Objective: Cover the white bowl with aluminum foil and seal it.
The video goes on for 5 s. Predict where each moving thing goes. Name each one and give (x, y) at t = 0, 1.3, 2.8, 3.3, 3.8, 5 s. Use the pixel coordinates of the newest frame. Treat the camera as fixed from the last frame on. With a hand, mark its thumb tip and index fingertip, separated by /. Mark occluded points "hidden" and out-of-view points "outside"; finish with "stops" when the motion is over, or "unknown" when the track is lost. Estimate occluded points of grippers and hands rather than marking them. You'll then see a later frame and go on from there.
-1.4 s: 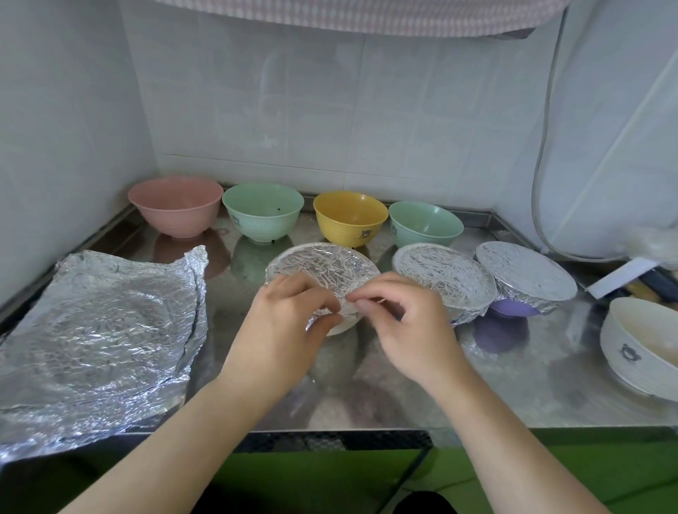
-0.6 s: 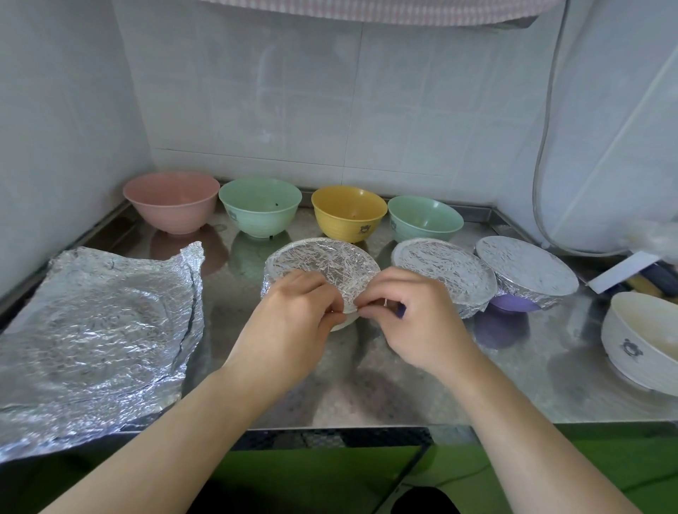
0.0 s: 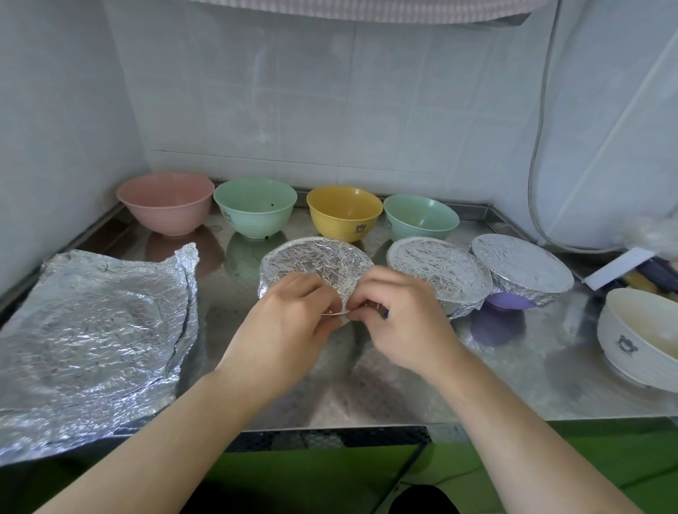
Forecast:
foil-covered white bowl: (317, 271) (316, 275) (296, 275) (290, 277) (279, 274) (283, 281)
left hand: (335, 322)/(330, 315) (310, 318)/(307, 313) (296, 324)/(291, 315) (278, 322)/(276, 309) (281, 325)/(279, 316) (275, 327)/(284, 315)
right hand: (353, 307)/(354, 311) (333, 309)/(336, 315) (312, 312)/(326, 314) (314, 308)/(325, 310) (311, 309)/(317, 310) (340, 314)/(338, 288)

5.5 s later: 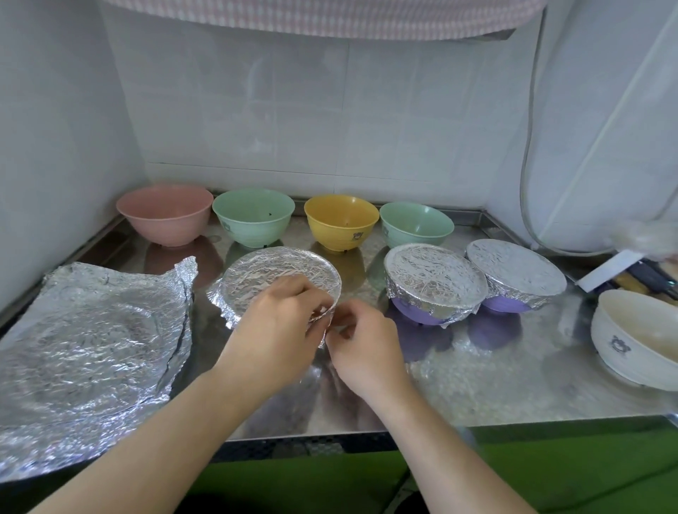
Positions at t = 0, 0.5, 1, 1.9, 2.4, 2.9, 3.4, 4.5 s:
left hand: (326, 319)/(330, 308) (322, 325)/(325, 308) (312, 332)/(316, 311) (323, 317)/(320, 310) (324, 322)/(322, 306) (317, 326)/(317, 311) (313, 326)/(310, 309) (279, 318)/(276, 311)
right hand: (336, 330)/(325, 327) (337, 331)/(340, 331) (348, 330)/(339, 334) (333, 326)/(345, 313) (330, 321)/(330, 316) (333, 319)/(352, 297) (326, 325)/(343, 291) (330, 302)/(330, 302)

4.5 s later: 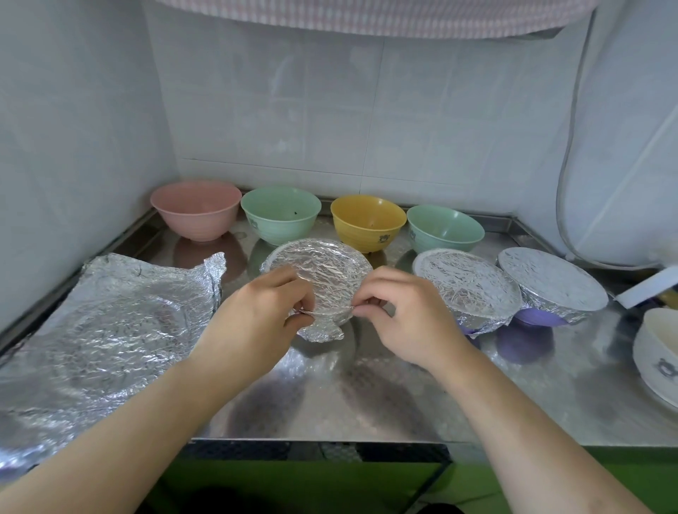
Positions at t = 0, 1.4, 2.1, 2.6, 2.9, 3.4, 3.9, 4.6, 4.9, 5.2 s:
foil-covered white bowl: (319, 281) (328, 281) (326, 281) (327, 282) (328, 281) (330, 282) stops
left hand: (307, 320)/(305, 312) (310, 317)/(312, 314) (341, 320)/(343, 317) (346, 319)/(341, 317) (342, 321)/(342, 319) (333, 321)/(337, 315) (334, 335)/(325, 314) (334, 331)/(334, 298) (335, 312)/(335, 303) (338, 312)/(335, 305)
right hand: (358, 305)/(358, 305) (343, 310)/(343, 308) (348, 330)/(373, 311) (352, 327)/(375, 348) (347, 337)/(360, 355) (368, 329)/(368, 319) (341, 316)/(358, 312) (358, 309)/(358, 307) (354, 325)/(380, 313) (343, 322)/(368, 339)

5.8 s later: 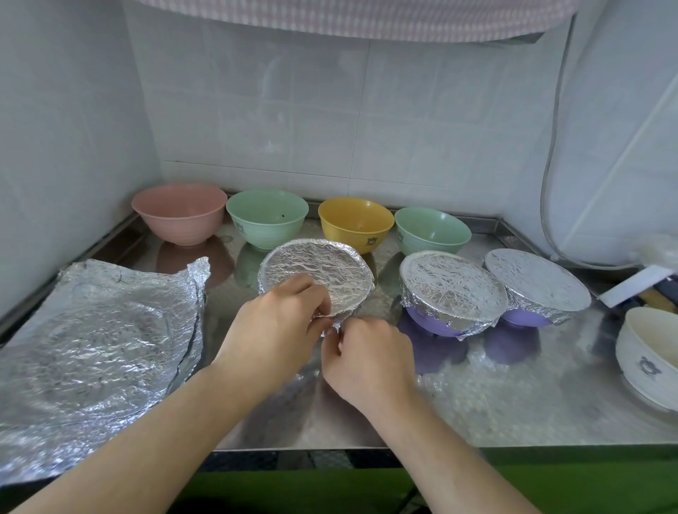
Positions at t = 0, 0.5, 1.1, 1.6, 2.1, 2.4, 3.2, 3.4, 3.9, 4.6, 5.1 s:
foil-covered white bowl: (317, 280) (320, 281) (319, 280) (319, 280) (322, 281) (319, 280) (315, 285) (310, 289) (313, 290) (322, 295) (325, 296)
left hand: (327, 321)/(321, 313) (312, 321)/(314, 312) (314, 329)/(309, 308) (301, 326)/(301, 305) (290, 320)/(290, 300) (283, 315)/(287, 298) (268, 288)/(266, 299) (253, 287)/(252, 303) (270, 288)/(265, 305) (266, 275)/(280, 272) (273, 275)/(285, 256)
right hand: (333, 330)/(344, 348) (347, 321)/(369, 323) (337, 314)/(345, 314) (335, 310)/(338, 312) (317, 327)/(336, 304) (314, 317)/(330, 300) (380, 286)/(375, 297) (375, 278)/(374, 296) (369, 284)/(370, 308) (373, 274)/(351, 279) (373, 271)/(351, 271)

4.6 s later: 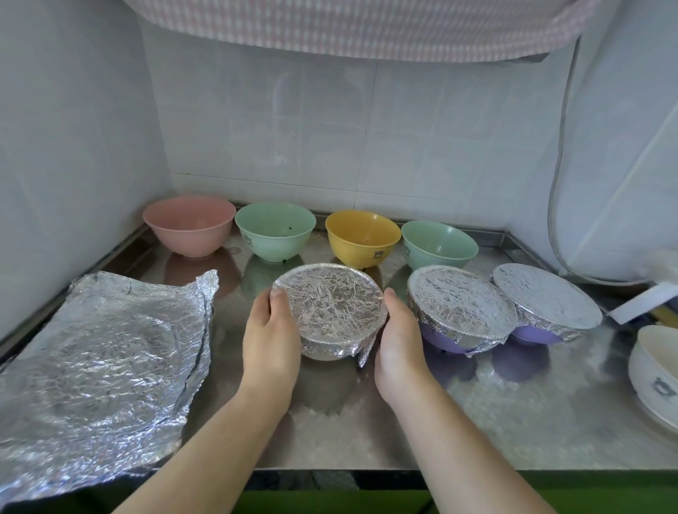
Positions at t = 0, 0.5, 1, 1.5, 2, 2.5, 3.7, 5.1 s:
left hand: (275, 290)/(289, 286) (281, 290)/(293, 271) (362, 349)/(291, 267) (360, 362)/(292, 271) (334, 290)/(283, 258) (319, 259)/(321, 241) (287, 285)/(282, 271) (354, 375)/(274, 277)
right hand: (381, 289)/(359, 293) (380, 286)/(359, 285) (339, 349)/(381, 270) (350, 347)/(378, 274) (365, 287)/(377, 265) (360, 269)/(350, 255) (392, 287)/(369, 279) (342, 357)/(368, 292)

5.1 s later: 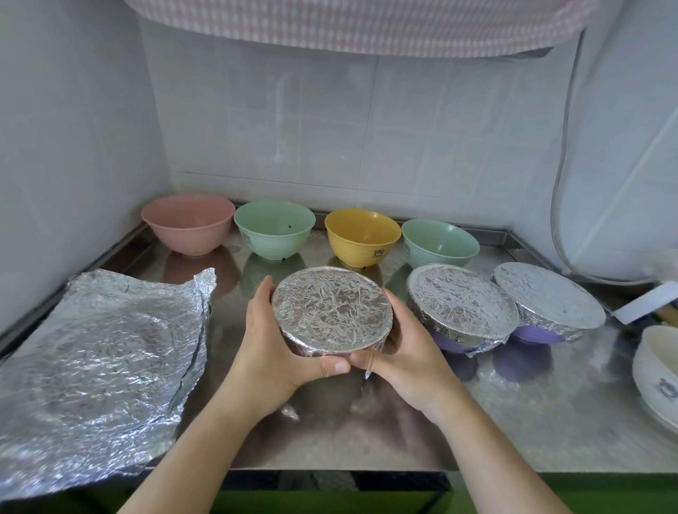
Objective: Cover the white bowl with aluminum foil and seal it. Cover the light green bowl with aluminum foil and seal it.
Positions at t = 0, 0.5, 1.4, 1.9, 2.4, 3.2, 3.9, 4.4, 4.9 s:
foil-covered white bowl: (332, 315) (333, 316) (334, 320) (335, 321) (336, 321) (386, 258) (548, 211) (528, 238) (516, 243)
left hand: (350, 375)/(271, 275) (343, 367)/(292, 291) (338, 381)/(287, 296) (306, 370)/(285, 301) (299, 366)/(283, 311) (334, 230)/(335, 223) (533, 192)/(518, 208) (513, 223)/(514, 230) (514, 235)/(488, 240)
right hand: (339, 356)/(366, 291) (375, 362)/(371, 312) (385, 320)/(365, 346) (386, 326)/(371, 342) (386, 325)/(370, 341) (435, 271)/(426, 278) (586, 202)/(565, 200) (556, 228)/(545, 232) (539, 231)/(541, 244)

